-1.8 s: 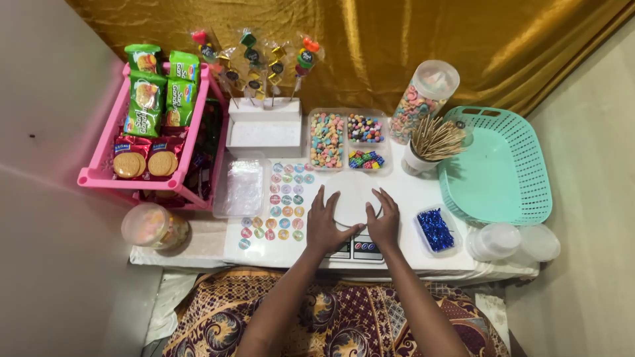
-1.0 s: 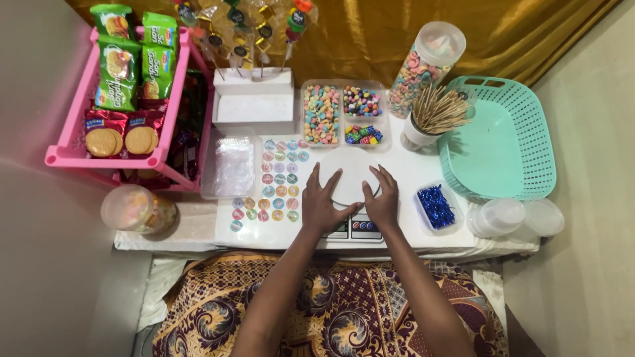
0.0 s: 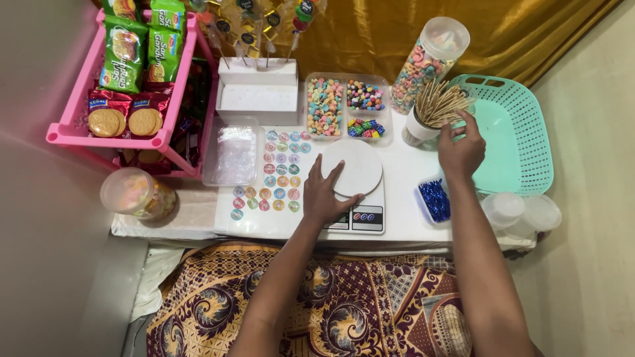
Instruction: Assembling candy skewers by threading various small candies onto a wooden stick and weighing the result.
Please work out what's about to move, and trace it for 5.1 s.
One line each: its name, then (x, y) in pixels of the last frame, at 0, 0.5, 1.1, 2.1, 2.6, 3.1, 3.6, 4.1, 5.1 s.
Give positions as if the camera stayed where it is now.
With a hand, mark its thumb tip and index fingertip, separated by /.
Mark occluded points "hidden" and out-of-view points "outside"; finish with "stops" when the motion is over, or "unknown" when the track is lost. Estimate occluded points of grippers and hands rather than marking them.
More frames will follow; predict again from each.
wooden skewer: hidden hidden (358, 176) (345, 187) (348, 187) (347, 187) stops
blue dice candy: hidden hidden hidden hidden (375, 125) (381, 120) (360, 147) (358, 155) (349, 158)
left hand: (364, 197)/(343, 162) (363, 197)/(343, 162) (344, 177)/(345, 170) (340, 200)/(343, 204) (343, 199)/(344, 203) (343, 201)/(343, 204) (341, 198)/(343, 202) (342, 199)/(344, 203) (339, 194)/(342, 198)
right hand: (448, 124)/(456, 112) (463, 121)/(465, 115) (348, 199)/(350, 200) (373, 124)/(382, 124) (372, 130)/(378, 126) (378, 122)/(386, 112) (363, 145)/(364, 143) (364, 149)/(355, 147) (353, 157)/(350, 152)

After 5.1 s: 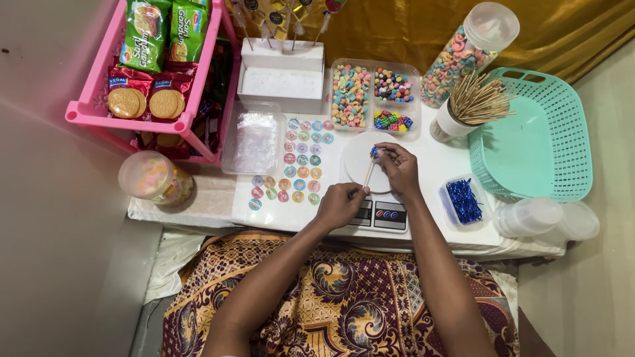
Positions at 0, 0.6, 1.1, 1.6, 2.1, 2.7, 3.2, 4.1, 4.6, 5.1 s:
wooden skewer: (367, 180) (367, 181) (367, 183) (366, 182) (363, 181) (363, 182) (359, 187) (360, 192) (363, 195) (362, 197)
blue dice candy: (374, 153) (374, 153) (372, 156) (372, 156) (368, 158) (367, 161) (365, 163) (365, 165) (366, 169) (370, 175)
left hand: (362, 192)/(365, 196) (364, 193)/(366, 197) (364, 194)/(366, 199) (363, 195)/(365, 197) (361, 186)/(362, 185) (361, 186)/(361, 186) (365, 178)/(361, 165) (364, 172)/(363, 170) (367, 172)/(368, 176) (368, 181)/(370, 182)
right hand: (378, 152)/(376, 147) (380, 154)/(375, 147) (377, 155)/(371, 150) (377, 156)/(371, 150) (372, 159)/(366, 152) (372, 160)/(368, 155) (370, 164)/(370, 140) (368, 165)/(366, 148) (370, 159)/(364, 152) (392, 133)/(391, 127)

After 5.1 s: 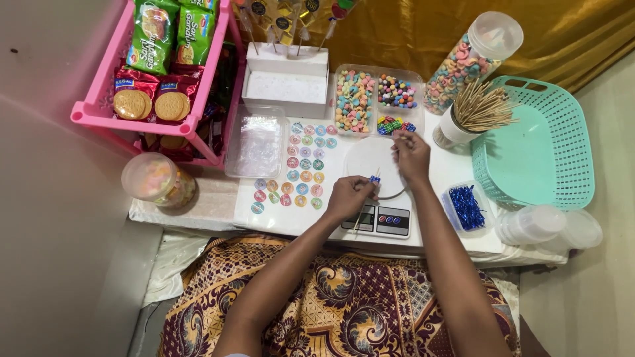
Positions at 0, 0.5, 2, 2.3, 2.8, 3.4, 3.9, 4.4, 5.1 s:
blue dice candy: (375, 179) (377, 179) (370, 172) stops
green dice candy: hidden hidden (374, 150) (373, 152) (369, 157) (368, 160) (367, 162) stops
left hand: (373, 186)/(374, 186) (375, 186)/(377, 186) (371, 178)/(371, 177) (370, 177)/(371, 177) (369, 174)/(371, 175) (368, 173)/(370, 173) stops
right hand: (397, 138)/(396, 132) (397, 124)/(404, 121) (377, 150)/(376, 146) (375, 153)/(374, 148) (370, 159)/(370, 153) (369, 160)/(368, 155) (368, 162)/(367, 157) (371, 160)/(369, 159) (378, 155)/(370, 164)

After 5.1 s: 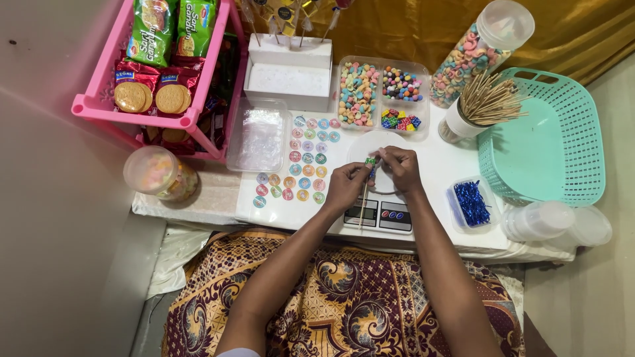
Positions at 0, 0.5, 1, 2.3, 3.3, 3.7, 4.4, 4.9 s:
left hand: (369, 166)/(372, 169) (371, 168)/(373, 170) (377, 177)/(364, 160) (367, 165)/(365, 167) (375, 169)/(370, 171) stops
right hand: (381, 150)/(374, 160) (372, 158)/(370, 152) (373, 158)/(373, 158) (377, 154)/(376, 154) (377, 154)/(376, 154) (370, 158)/(371, 158) (383, 149)/(379, 151) (404, 111)/(405, 110)

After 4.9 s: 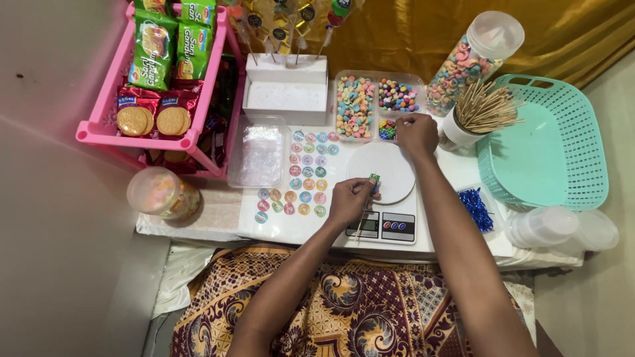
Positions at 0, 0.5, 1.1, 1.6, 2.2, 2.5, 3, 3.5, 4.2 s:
red dice candy: hidden hidden (382, 147) (374, 161) (370, 166) (370, 167) (371, 164) (369, 165) (373, 162)
left hand: (372, 182)/(374, 184) (372, 181)/(373, 183) (371, 182)/(372, 183) (370, 181)/(371, 182) (368, 179)/(369, 180) (367, 179)/(368, 180) (376, 187)/(368, 177) (371, 188)/(364, 175) (369, 189)/(364, 175)
right hand: (401, 123)/(402, 122) (394, 126)/(396, 125) (384, 147)/(383, 141) (376, 162)/(375, 156) (374, 167)/(372, 161) (371, 169)/(370, 163) (373, 167)/(373, 159) (369, 170)/(368, 162) (371, 170)/(373, 157)

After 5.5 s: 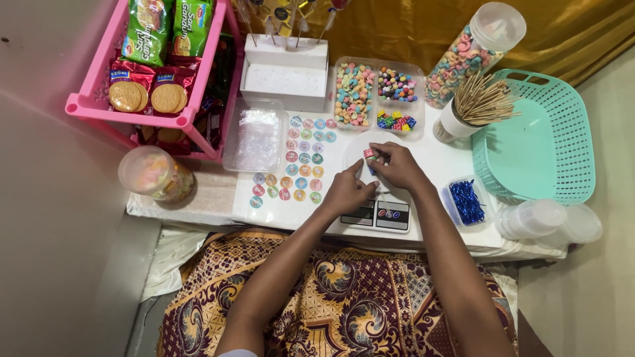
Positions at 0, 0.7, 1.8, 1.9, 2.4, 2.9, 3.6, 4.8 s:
wooden skewer: (375, 184) (395, 166) (394, 166) (393, 166) (392, 168) (394, 169) (399, 171) (397, 163)
blue dice candy: (373, 170) (388, 165) (384, 166) (384, 166) (383, 168) (384, 167) (386, 168) (384, 163)
red dice candy: (369, 153) (370, 164) (367, 166) (367, 166) (367, 168) (367, 168) (369, 167) (366, 162)
left hand: (372, 184)/(360, 164) (368, 173)/(361, 153) stops
right hand: (372, 164)/(370, 146) (383, 175)/(382, 157) (380, 173)/(380, 162) (380, 173)/(379, 161) (377, 174)/(378, 164) (375, 173)/(378, 162) (379, 173)/(380, 165) (381, 167)/(383, 155)

